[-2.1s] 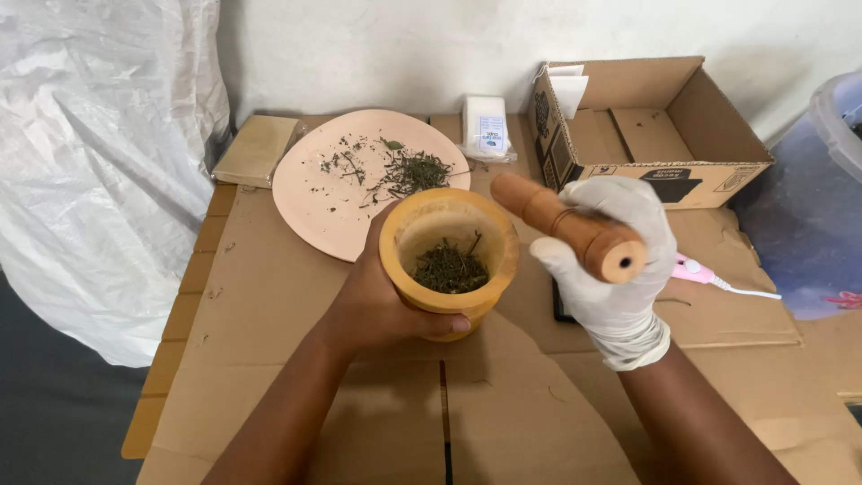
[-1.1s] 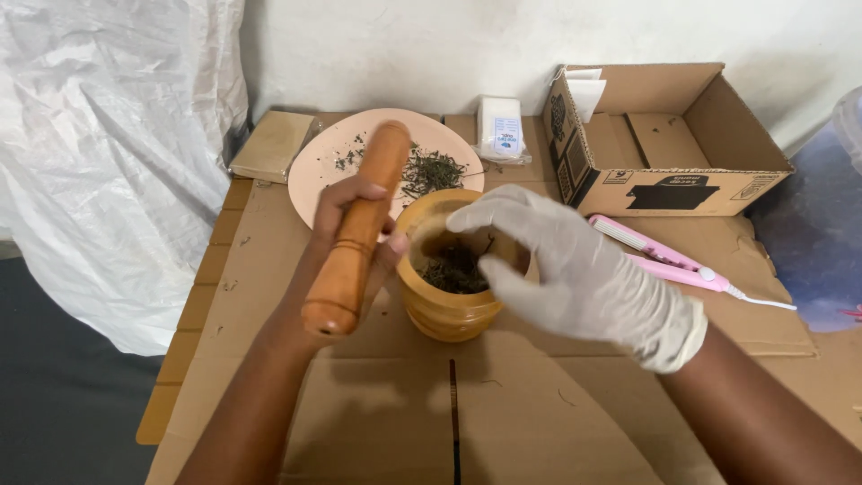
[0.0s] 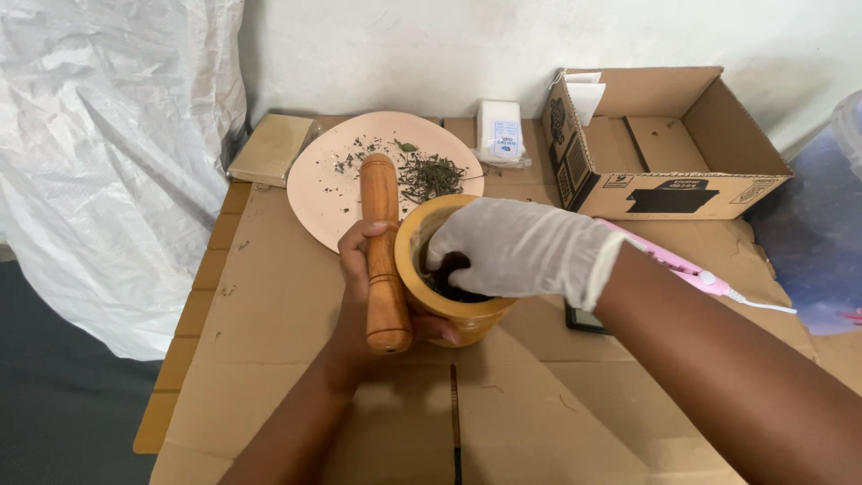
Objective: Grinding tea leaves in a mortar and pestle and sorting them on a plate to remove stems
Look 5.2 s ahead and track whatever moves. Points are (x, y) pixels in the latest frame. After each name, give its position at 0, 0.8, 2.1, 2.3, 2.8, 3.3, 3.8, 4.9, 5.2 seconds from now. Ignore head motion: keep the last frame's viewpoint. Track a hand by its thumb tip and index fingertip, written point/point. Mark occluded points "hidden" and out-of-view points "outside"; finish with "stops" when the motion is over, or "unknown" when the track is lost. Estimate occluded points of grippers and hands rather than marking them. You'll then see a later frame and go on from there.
yellow wooden mortar: (455, 269) (429, 273) (296, 293) (293, 291) (286, 294) (296, 296) (307, 294) (318, 285) (319, 284)
brown wooden pestle: (382, 253) (345, 260) (217, 300) (222, 301) (229, 305) (233, 305) (242, 302) stops
clump of dried tea leaves and stems: (450, 276) (450, 276) (450, 276) (450, 276) hidden hidden hidden (383, 177) (458, 227)
left hand: (457, 350)/(378, 227) (434, 347)/(341, 227) (321, 352)/(206, 276) (330, 364)/(206, 280) (337, 360)/(214, 282) (344, 365)/(218, 282) (347, 365)/(230, 279) (345, 349)/(226, 276) (341, 349)/(224, 274)
right hand: (434, 281)/(420, 275) (521, 197)/(489, 177) (426, 337)/(425, 305) (341, 281)/(320, 270) (340, 305)/(333, 304) (355, 308)/(345, 317) (353, 301)/(343, 323) (380, 197)/(369, 208) (457, 238)/(436, 205)

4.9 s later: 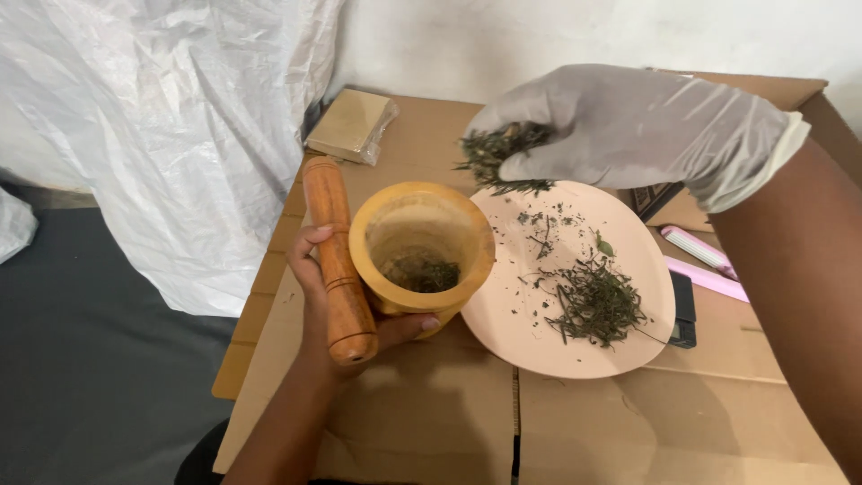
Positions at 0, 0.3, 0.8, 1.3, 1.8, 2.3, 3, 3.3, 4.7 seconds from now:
yellow wooden mortar: (422, 256) (420, 255) (420, 254) (418, 253) (421, 253) (427, 253) (465, 301) (458, 282) (525, 184)
brown wooden pestle: (338, 261) (339, 261) (341, 259) (340, 259) (341, 258) (344, 260) (373, 295) (366, 280) (556, 261)
clump of dried tea leaves and stems: (501, 156) (542, 216) (554, 243) (546, 256) (549, 243) (560, 240) stops
left hand: (427, 323)/(325, 239) (424, 322)/(326, 236) (426, 320)/(329, 237) (425, 321)/(329, 237) (426, 320)/(329, 237) (434, 332)/(332, 240) (381, 318)/(404, 249) (381, 309)/(397, 237) (539, 288)/(555, 292)
right hand: (495, 176)/(477, 187) (541, 228)/(519, 193) (550, 251)/(538, 228) (551, 244)/(541, 216) (563, 252)/(533, 226) (534, 221)/(511, 204) (500, 319)/(477, 294) (506, 287)/(476, 284) (579, 267)/(581, 278)

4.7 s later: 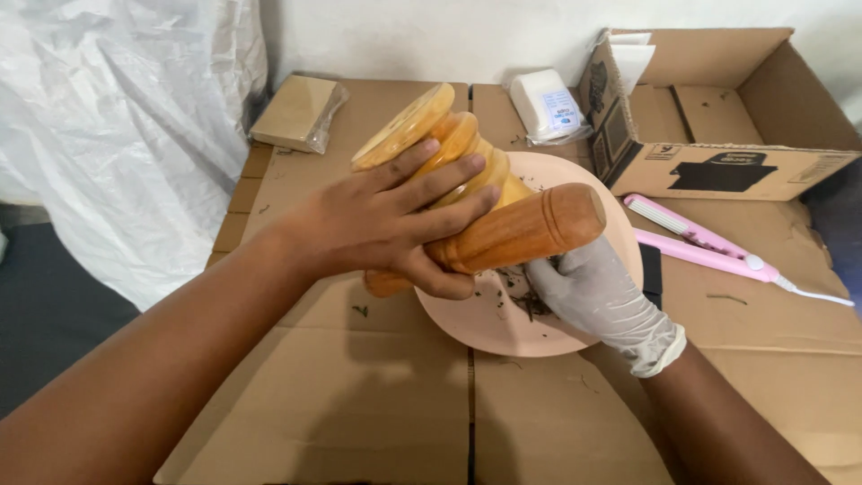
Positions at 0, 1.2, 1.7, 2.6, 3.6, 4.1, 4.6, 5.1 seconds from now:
yellow wooden mortar: (451, 159) (401, 166) (393, 172) (420, 199) (412, 207) (411, 206) (405, 202) (408, 184)
brown wooden pestle: (492, 240) (433, 199) (419, 205) (384, 203) (334, 201) (326, 198) (329, 196) (380, 201)
clear plastic spoon: hidden hidden hidden hidden (489, 242) (503, 218) (527, 193) (483, 193)
left hand: (479, 270)/(487, 274) (416, 225)/(427, 248) (412, 236)/(419, 249) (398, 259)/(390, 194) (372, 241)/(357, 179) (358, 241)/(349, 181) (356, 241)/(352, 166) (386, 226)/(391, 253)
right hand: (531, 244)/(533, 256) (497, 252)/(446, 232) (509, 257)/(453, 251) (498, 259)/(473, 237) (520, 267)/(510, 248) (550, 243)/(535, 236) (607, 206)/(598, 191) (525, 203)/(503, 202)

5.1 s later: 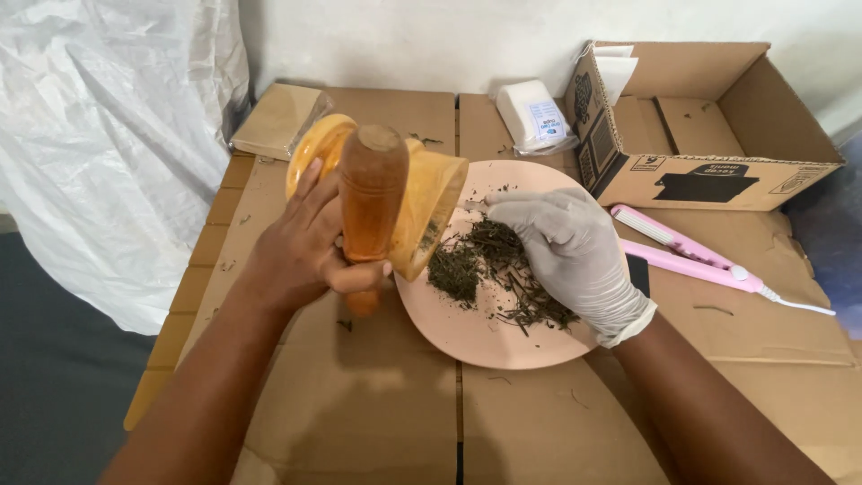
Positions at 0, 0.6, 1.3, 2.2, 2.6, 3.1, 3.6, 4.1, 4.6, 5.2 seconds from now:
brown wooden pestle: (369, 213) (386, 220) (396, 229) (390, 223) (400, 231) (394, 230) (398, 230) (400, 230) (403, 232) (395, 224)
clear plastic spoon: (474, 205) (507, 198) (488, 219) (500, 196) (489, 186) (488, 221) (480, 205) (483, 216) (482, 190) (486, 199)
left hand: (374, 238)/(380, 267) (390, 253)/(396, 269) (407, 271)/(407, 274) (399, 252)/(403, 268) (413, 272)/(418, 281) (408, 271)/(411, 280) (401, 257)/(404, 279) (414, 267)/(417, 273) (415, 273)/(417, 274) (397, 257)/(402, 275)
right hand: (517, 215)/(495, 214) (554, 207)/(543, 199) (543, 215)/(522, 209) (555, 201)/(539, 195) (521, 193)/(504, 183) (548, 224)/(512, 226) (543, 220)/(490, 208) (559, 230)/(503, 219) (542, 221)/(485, 197) (564, 214)/(508, 208)

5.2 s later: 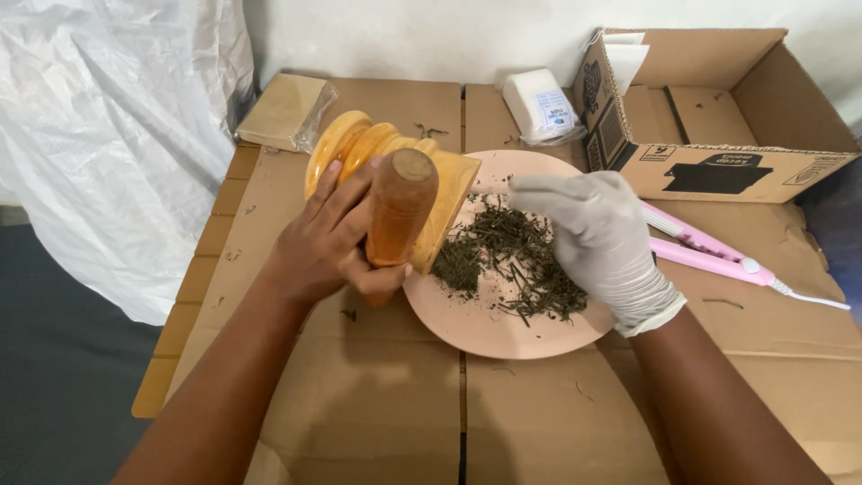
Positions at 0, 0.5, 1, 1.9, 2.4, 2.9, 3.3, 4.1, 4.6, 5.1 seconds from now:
yellow wooden mortar: (392, 185) (390, 186) (390, 186) (405, 200) (389, 167) (329, 178) (288, 186) (207, 231) (207, 231) (273, 204)
brown wooden pestle: (397, 216) (393, 219) (393, 217) (348, 206) (299, 195) (243, 209) (202, 215) (94, 243) (219, 165) (282, 177)
clear plastic spoon: (488, 190) (499, 202) (485, 217) (483, 191) (335, 162) stops
left hand: (400, 249)/(404, 267) (405, 254)/(406, 264) (390, 239)/(401, 265) (378, 258)/(366, 206) (423, 238)/(294, 188) (380, 231)/(249, 189) (338, 238)/(221, 187) (220, 235)/(163, 146) (300, 205)/(260, 163) (321, 235)/(277, 194)
right hand: (569, 206)/(512, 200) (588, 210)/(534, 210) (586, 224)/(526, 215) (542, 201)/(519, 183) (491, 230)/(585, 124) (378, 234)/(375, 148) (326, 236)/(336, 153) (286, 251)/(253, 129) (334, 190)/(315, 126) (500, 231)/(496, 193)

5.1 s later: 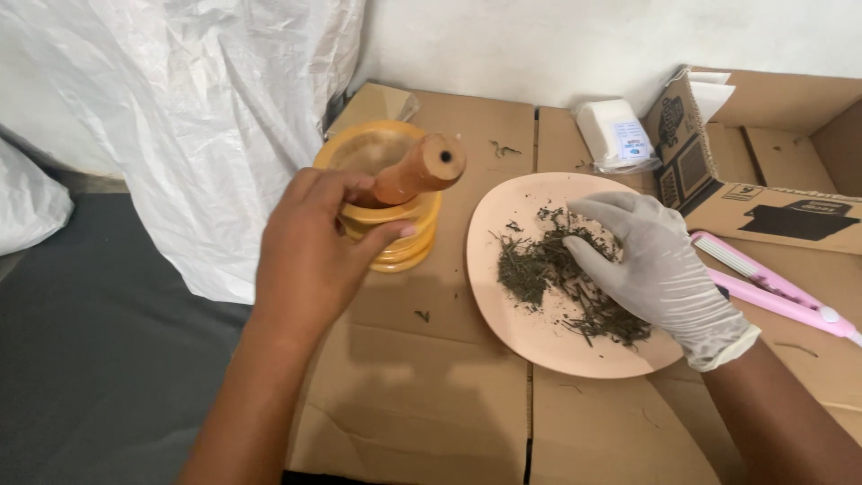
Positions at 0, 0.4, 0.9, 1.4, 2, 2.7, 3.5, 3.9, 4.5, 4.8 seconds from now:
yellow wooden mortar: (382, 195) (396, 183) (373, 193) stops
clump of dried tea leaves and stems: (566, 251) (566, 251) (566, 251) (587, 237) (609, 228) (586, 241) (607, 255) (614, 261) (605, 258) (628, 235)
left hand: (411, 229)/(376, 187) (408, 235)/(339, 234) (478, 269)/(472, 252) (492, 276)/(493, 259) (495, 269)/(495, 253) (492, 276)/(492, 249) (484, 264)/(487, 242) (486, 262)/(488, 242) (472, 264)/(479, 240) (485, 268)/(492, 244)
right hand: (569, 245)/(566, 209) (588, 276)/(587, 238) (584, 262)/(575, 224) (600, 239)/(591, 217) (627, 226)/(626, 192) (625, 260)/(569, 237) (589, 280)/(581, 272) (582, 290)/(578, 278) (587, 270)/(578, 246) (546, 289)/(535, 261)

